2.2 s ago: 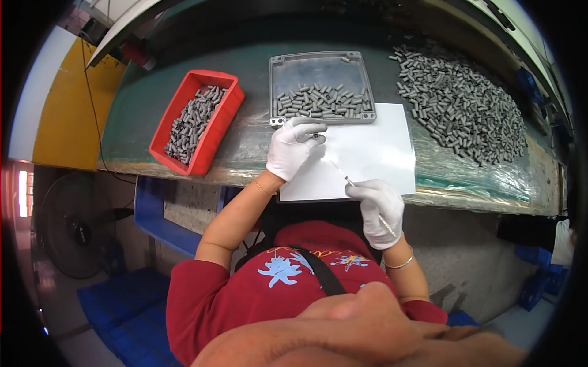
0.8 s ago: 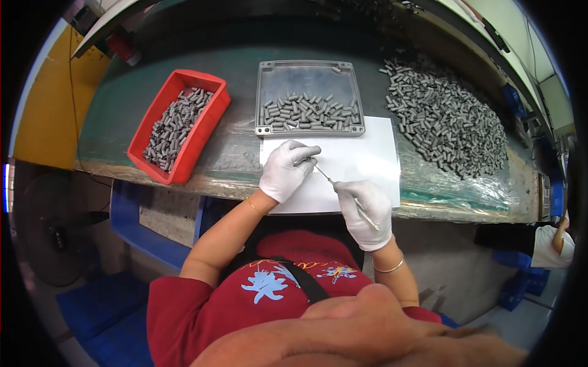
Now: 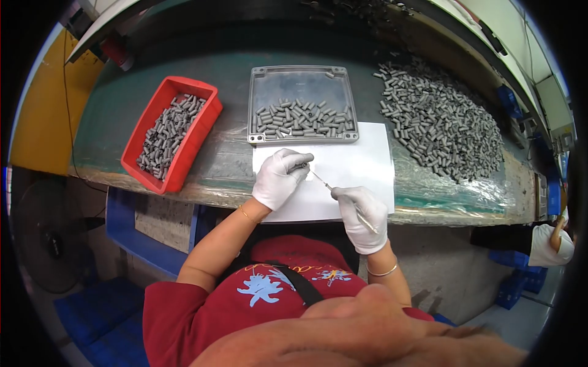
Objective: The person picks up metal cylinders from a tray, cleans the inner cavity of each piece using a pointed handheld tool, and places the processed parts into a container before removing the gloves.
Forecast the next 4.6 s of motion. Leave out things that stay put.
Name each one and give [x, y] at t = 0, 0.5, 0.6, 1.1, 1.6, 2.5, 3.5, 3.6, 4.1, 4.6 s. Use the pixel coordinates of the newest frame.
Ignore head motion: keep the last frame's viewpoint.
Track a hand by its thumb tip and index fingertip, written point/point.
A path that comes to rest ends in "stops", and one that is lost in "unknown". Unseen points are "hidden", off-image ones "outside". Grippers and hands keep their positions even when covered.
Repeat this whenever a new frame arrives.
thin pointed metal hand tool: [344, 200] [356, 206] [361, 206] [344, 206] [343, 204] [360, 187] [351, 188] [352, 187] [353, 190] [359, 195]
small gray metal cylinder: [300, 166] [301, 164] [301, 165] [300, 165] [293, 159] [292, 152] [288, 161] [284, 159] hidden hidden
small gray metal cylinder: [330, 74] [330, 74] [330, 74] [330, 74] [330, 74] [330, 74] [330, 74] [330, 74] [330, 74] [320, 93]
left hand: [309, 170]/[310, 158] [305, 169]/[307, 158] [308, 171]/[308, 159] [306, 171]/[306, 160] [297, 163]/[298, 152] [297, 159]/[290, 136] [302, 166]/[300, 149] [296, 162]/[294, 146] [184, 120]/[176, 107] [338, 80]/[327, 69]
right hand: [336, 197]/[338, 194] [343, 205]/[352, 201] [352, 201]/[356, 201] [332, 205]/[338, 199] [329, 207]/[339, 198] [374, 180]/[359, 180] [363, 181]/[348, 183] [363, 181]/[348, 182] [362, 182]/[347, 183] [364, 185]/[349, 187]

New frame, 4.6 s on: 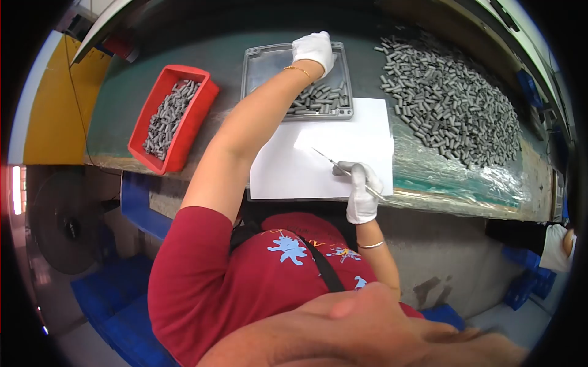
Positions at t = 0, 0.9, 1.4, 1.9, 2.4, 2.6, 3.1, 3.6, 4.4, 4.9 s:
thin pointed metal hand tool: [349, 174] [344, 169] [346, 171] [345, 171] [349, 169] [357, 176] [324, 199] [320, 192] [313, 195] [308, 196]
small gray metal cylinder: [311, 71] [280, 122] [286, 137] [287, 141] [288, 144] [286, 144] [289, 146] [292, 147] [286, 147] [284, 150]
left hand: [333, 55]/[321, 45] [272, 110]/[289, 121] [282, 125]/[296, 139] [283, 129]/[294, 145] [287, 136]/[298, 147] [292, 151]/[296, 145] [290, 152]/[294, 140] [289, 155]/[299, 142] [286, 154]/[290, 142] [284, 156]/[289, 146]
right hand: [353, 164]/[339, 166] [356, 164]/[342, 162] [360, 166]/[343, 164] [359, 166]/[342, 164] [364, 164]/[345, 164] [373, 170]/[350, 168] [320, 194]/[317, 190] [311, 190]/[313, 184] [302, 192]/[304, 187] [299, 190]/[302, 190]

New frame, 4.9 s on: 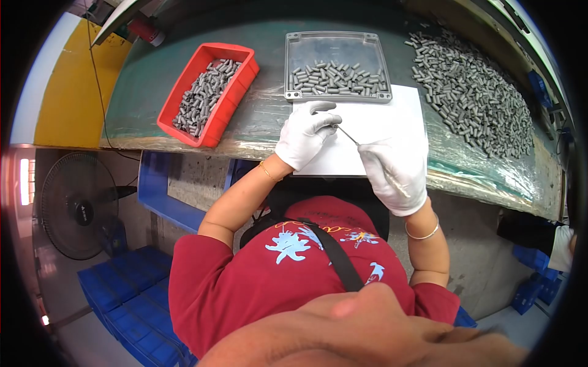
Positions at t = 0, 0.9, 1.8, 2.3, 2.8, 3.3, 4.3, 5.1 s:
thin pointed metal hand tool: [371, 158] [379, 154] [380, 156] [380, 155] [376, 153] [381, 144] [380, 152] [366, 141]
small gray metal cylinder: [333, 125] [344, 131] [336, 120] [337, 122] [341, 125] [350, 127] [333, 119] hidden
left hand: [332, 131]/[338, 121] [340, 136]/[350, 127] [333, 129]/[341, 116] [335, 130]/[343, 118] [338, 131]/[347, 120] [345, 133]/[356, 122] [327, 125]/[337, 114] [344, 137]/[358, 131]
right hand: [362, 152]/[365, 152] [363, 140]/[362, 135] [370, 159]/[372, 149] [371, 156]/[372, 152] [367, 154]/[369, 151] [370, 146]/[369, 140] [372, 147]/[372, 143] [361, 138]/[368, 145]

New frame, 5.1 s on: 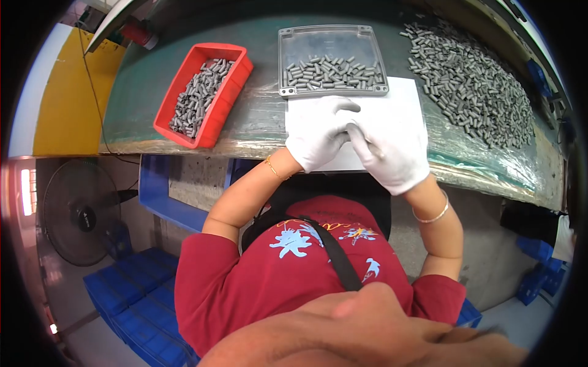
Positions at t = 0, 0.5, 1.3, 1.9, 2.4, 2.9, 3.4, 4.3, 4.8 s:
thin pointed metal hand tool: [362, 136] [363, 133] [383, 157] [374, 143] [372, 140] [371, 141] [363, 141] [404, 154] [370, 159]
small gray metal cylinder: hidden hidden [328, 114] [335, 119] [336, 121] [338, 122] [342, 128] [327, 118] [329, 118]
left hand: [341, 132]/[354, 125] [349, 136]/[357, 128] [326, 120]/[335, 109] [334, 125]/[340, 116] [333, 127]/[340, 118] [335, 128]/[343, 119] [340, 127]/[348, 120] [328, 125]/[331, 114] [328, 124]/[332, 113]
right hand: [357, 133]/[364, 140] [363, 136]/[365, 136] [375, 143]/[370, 144] [364, 132]/[364, 131] [359, 129]/[365, 132] [357, 129]/[360, 128] [351, 127]/[352, 127] [395, 148]/[395, 144] [364, 170]/[361, 156]

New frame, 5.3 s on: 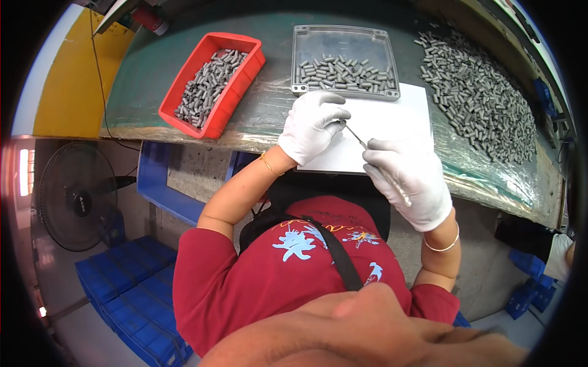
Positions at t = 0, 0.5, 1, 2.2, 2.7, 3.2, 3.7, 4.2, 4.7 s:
thin pointed metal hand tool: [377, 161] [368, 156] [396, 166] [378, 155] [369, 146] [402, 170] [400, 174] [394, 168] [396, 169]
left hand: [341, 126]/[347, 116] [345, 132]/[353, 125] [341, 126]/[343, 119] [343, 130]/[347, 123] [351, 134]/[357, 127] [341, 127]/[344, 119] [336, 126]/[340, 117] [335, 125]/[338, 117] [332, 124]/[334, 115]
right hand: [372, 172]/[370, 160] [362, 158]/[366, 153] [387, 177]/[390, 165] [371, 166]/[373, 153] [357, 146]/[365, 145] [391, 173]/[395, 166] [390, 185]/[396, 171] [384, 179]/[389, 163] [389, 174]/[394, 160]

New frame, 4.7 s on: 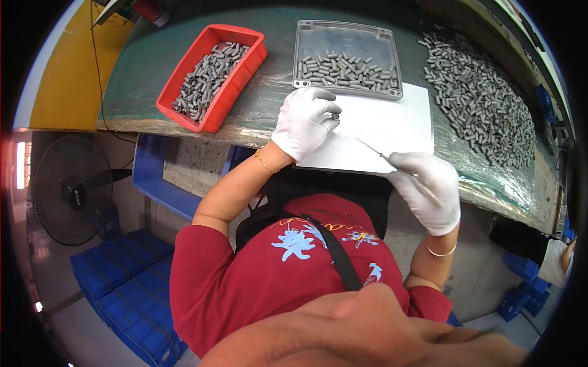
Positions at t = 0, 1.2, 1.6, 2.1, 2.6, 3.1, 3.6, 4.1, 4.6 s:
thin pointed metal hand tool: [399, 170] [392, 148] [392, 149] [392, 150] [393, 152] [393, 151] [403, 141] [394, 148] [396, 153]
small gray metal cylinder: hidden hidden hidden hidden hidden [340, 99] [347, 113] stops
left hand: [334, 122]/[336, 112] [328, 115]/[330, 107] [327, 115]/[328, 106] [214, 72]/[207, 55] [324, 63]/[320, 53] [341, 108]/[345, 88] [344, 121]/[355, 106] [350, 127]/[353, 108] [343, 125]/[351, 109]
right hand: [391, 175]/[398, 161] [410, 141]/[397, 143] [408, 143]/[397, 144] [408, 143]/[395, 145] [407, 145]/[395, 146] [409, 145]/[397, 146] [426, 140]/[407, 138] [410, 144]/[394, 144] [396, 162]/[400, 150]

